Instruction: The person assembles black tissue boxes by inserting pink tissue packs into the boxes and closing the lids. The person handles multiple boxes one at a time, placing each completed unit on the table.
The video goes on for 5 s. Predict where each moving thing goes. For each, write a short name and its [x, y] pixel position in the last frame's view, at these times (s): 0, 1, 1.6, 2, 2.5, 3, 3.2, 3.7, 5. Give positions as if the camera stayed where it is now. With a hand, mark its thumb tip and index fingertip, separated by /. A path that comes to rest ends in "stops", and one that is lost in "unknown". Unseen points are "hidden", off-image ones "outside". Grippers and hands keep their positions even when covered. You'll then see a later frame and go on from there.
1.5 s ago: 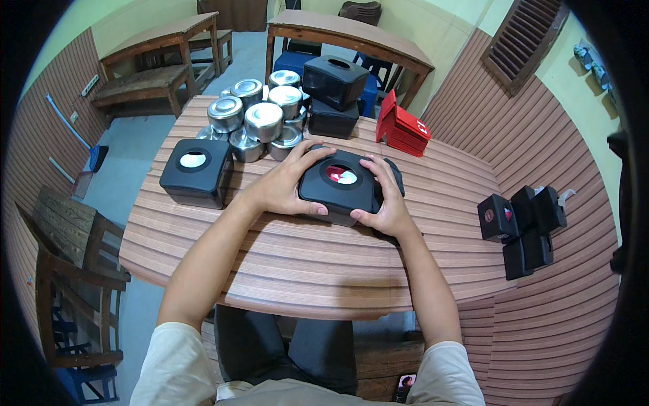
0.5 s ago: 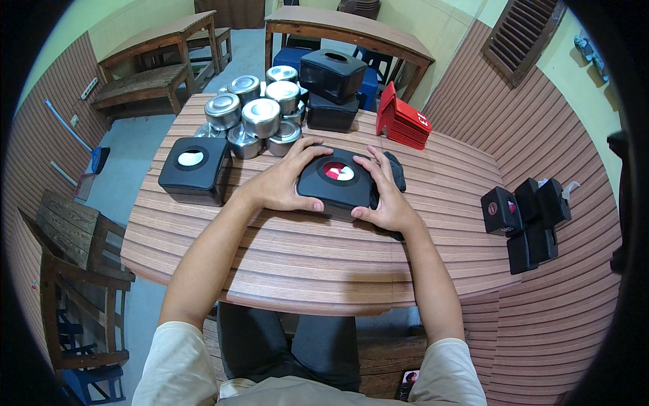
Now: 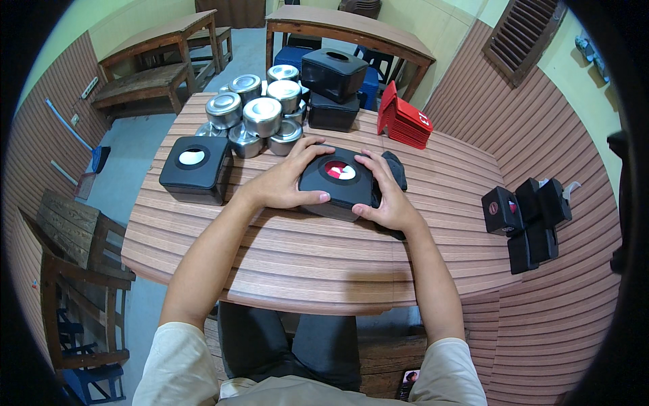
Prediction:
left hand: [326, 204]/[333, 149] [326, 202]/[331, 143] [325, 172]/[319, 136] [327, 171]/[323, 141] [328, 173]/[327, 143] [343, 199]/[346, 178] [346, 206]/[352, 175] [345, 202]/[344, 181] [338, 186]/[346, 173]
right hand: [350, 213]/[356, 158] [354, 212]/[357, 159] [354, 216]/[358, 159] [355, 209]/[358, 159] [370, 172]/[373, 150] [361, 183]/[361, 168] [358, 186]/[359, 168] [361, 185]/[358, 167] [365, 182]/[376, 148]

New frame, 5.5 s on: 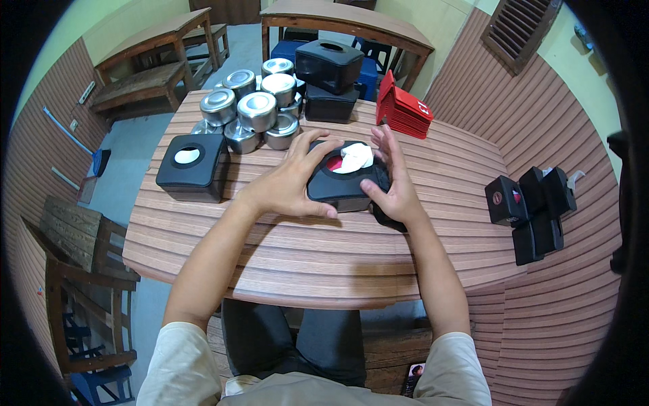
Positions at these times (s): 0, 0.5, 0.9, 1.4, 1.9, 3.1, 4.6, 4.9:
black tissue box: [345, 178] [341, 179] [340, 180] [324, 180] [268, 171] [248, 168] stops
black tissue box base with stickers: [504, 202] [504, 202] [504, 202] [504, 202] [504, 202] [504, 202] [452, 178] [389, 167]
black lid with oval hole: [515, 197] [515, 197] [515, 197] [515, 197] [515, 197] [515, 197] [468, 171] [398, 152]
pink tissue pack: hidden hidden hidden hidden hidden hidden [468, 168] [396, 147]
left hand: [333, 213]/[339, 144] [327, 174]/[324, 141] [328, 175]/[324, 143] [312, 202]/[307, 153] [285, 234]/[279, 221] [407, 248]/[405, 203] [443, 198]/[438, 141] [389, 185]/[370, 116]
right hand: [358, 186]/[381, 129] [371, 197]/[364, 142] [365, 199]/[362, 149] [348, 215]/[351, 159] [297, 208]/[300, 154] [413, 249]/[418, 234] [461, 205]/[477, 186] [412, 186]/[428, 143]

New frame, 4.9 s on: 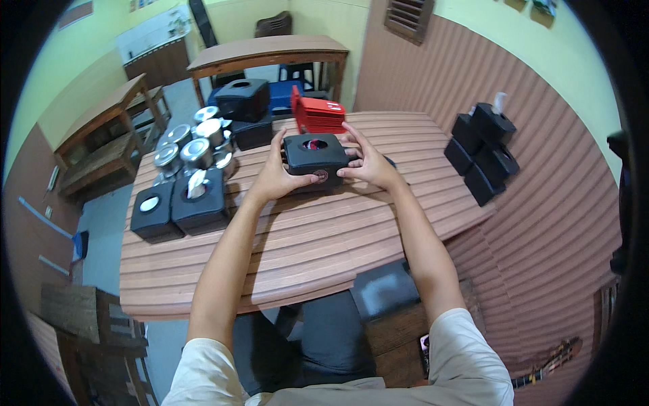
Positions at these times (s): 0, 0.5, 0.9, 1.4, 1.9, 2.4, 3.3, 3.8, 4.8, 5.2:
black tissue box base with stickers: [315, 165] [305, 176] [302, 171] [303, 171] [304, 173] [292, 163] [305, 172] [306, 171] [302, 173] [308, 187]
black lid with oval hole: [315, 149] [300, 158] [295, 152] [303, 133] [307, 126] [318, 126] [310, 129] [304, 123] stops
pink tissue pack: [314, 146] [300, 155] [296, 151] [295, 164] [297, 165] [287, 158] [297, 164] [300, 168] [328, 121] [305, 134]
left hand: [318, 179]/[286, 129] [305, 198]/[274, 147] [305, 196]/[266, 145] [307, 201]/[274, 148] [306, 202]/[280, 151] [302, 189]/[262, 149] [308, 203]/[279, 150] [310, 204]/[281, 150] [305, 205]/[276, 150] [305, 217]/[296, 165]
right hand: [341, 174]/[343, 133] [323, 187]/[314, 151] [316, 179]/[312, 145] [340, 147]/[322, 138] [331, 151]/[333, 127] [330, 145]/[345, 130] [328, 153]/[329, 138] [322, 167]/[321, 161] [359, 132]/[357, 135] [336, 142]/[331, 141]

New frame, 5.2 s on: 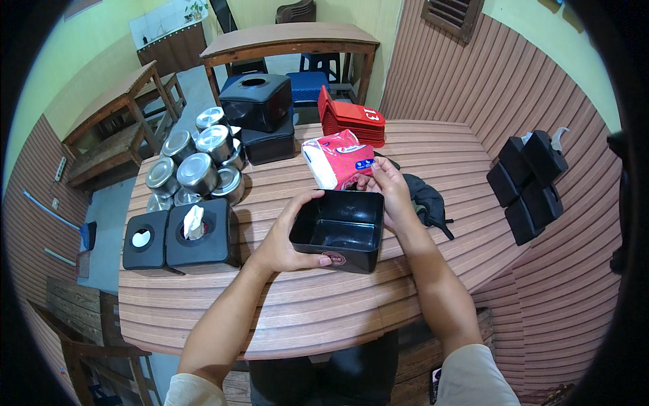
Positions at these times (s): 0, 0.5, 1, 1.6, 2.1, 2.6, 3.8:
black tissue box base with stickers: [338, 230] [342, 231] [344, 228] [336, 207] [334, 205] [319, 200] [332, 212]
black lid with oval hole: [385, 163] [385, 163] [385, 163] [381, 164] [427, 173] stops
pink tissue pack: [338, 159] [308, 158] stops
dark grey and green cloth: [425, 202] [425, 202] [425, 202] [416, 198] [443, 192] [374, 204] [373, 207]
left hand: [331, 265]/[323, 195] [333, 268]/[327, 196] [335, 265]/[327, 194] [337, 245]/[312, 180] [334, 241]/[308, 179] [318, 224]/[296, 180] [333, 237]/[310, 186]
right hand: [372, 162]/[366, 160] [366, 163]/[351, 160] [376, 157]/[356, 159] [408, 177]/[407, 161] [463, 158]/[445, 129] [364, 179]/[359, 145] [370, 162]/[362, 160]

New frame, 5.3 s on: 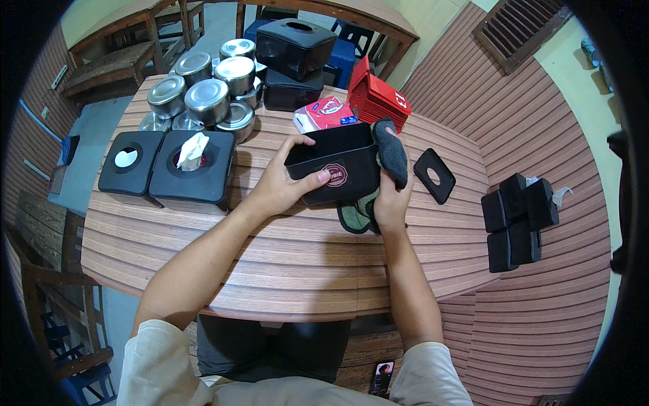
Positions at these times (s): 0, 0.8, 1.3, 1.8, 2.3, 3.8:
black tissue box base with stickers: [334, 164] [339, 167] [343, 161] [340, 161] [332, 149] [321, 179]
dark grey and green cloth: [381, 173] [380, 195] [385, 174] [379, 174] [342, 169] [340, 150]
left hand: [327, 177]/[314, 145] [332, 187]/[322, 149] [326, 186]/[323, 180] [325, 180]/[326, 174] [312, 167]/[323, 167] [292, 146]/[319, 165]
right hand: [376, 162]/[387, 134] [394, 160]/[396, 151] [414, 155]/[402, 148] [370, 172]/[381, 166] [334, 193]/[329, 169] [335, 176]/[327, 149]

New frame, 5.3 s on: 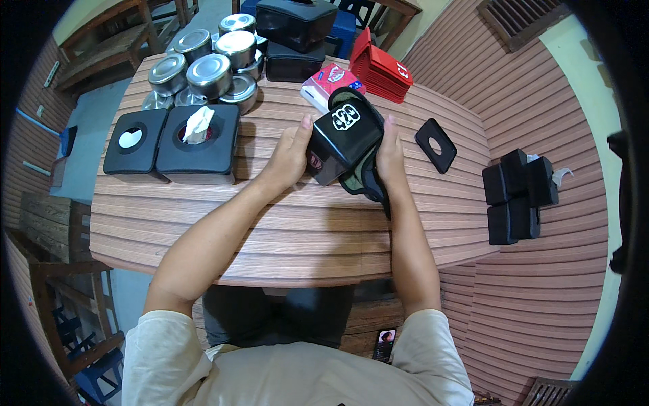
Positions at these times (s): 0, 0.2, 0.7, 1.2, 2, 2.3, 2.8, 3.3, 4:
black tissue box base with stickers: [343, 140] [341, 139] [341, 141] [342, 154] [345, 148] [330, 157] [310, 156] [326, 159] [310, 159]
dark grey and green cloth: [367, 162] [367, 165] [371, 136] [367, 133] [375, 146] [342, 130] [351, 150] [350, 138] [359, 141]
left hand: [305, 114]/[330, 141] [298, 114]/[327, 140] [291, 116]/[319, 109] [318, 128]/[337, 128] [312, 129]/[319, 136] [305, 122]/[318, 138] [275, 114]/[319, 132] [294, 117]/[331, 137] [299, 126]/[324, 141]
right hand: [385, 116]/[364, 111] [383, 120]/[362, 123] [400, 131]/[366, 121] [396, 137]/[376, 114] [402, 118]/[385, 111] [353, 135]/[347, 111] [289, 191]/[296, 145] [357, 133]/[349, 108] [309, 174]/[314, 129]

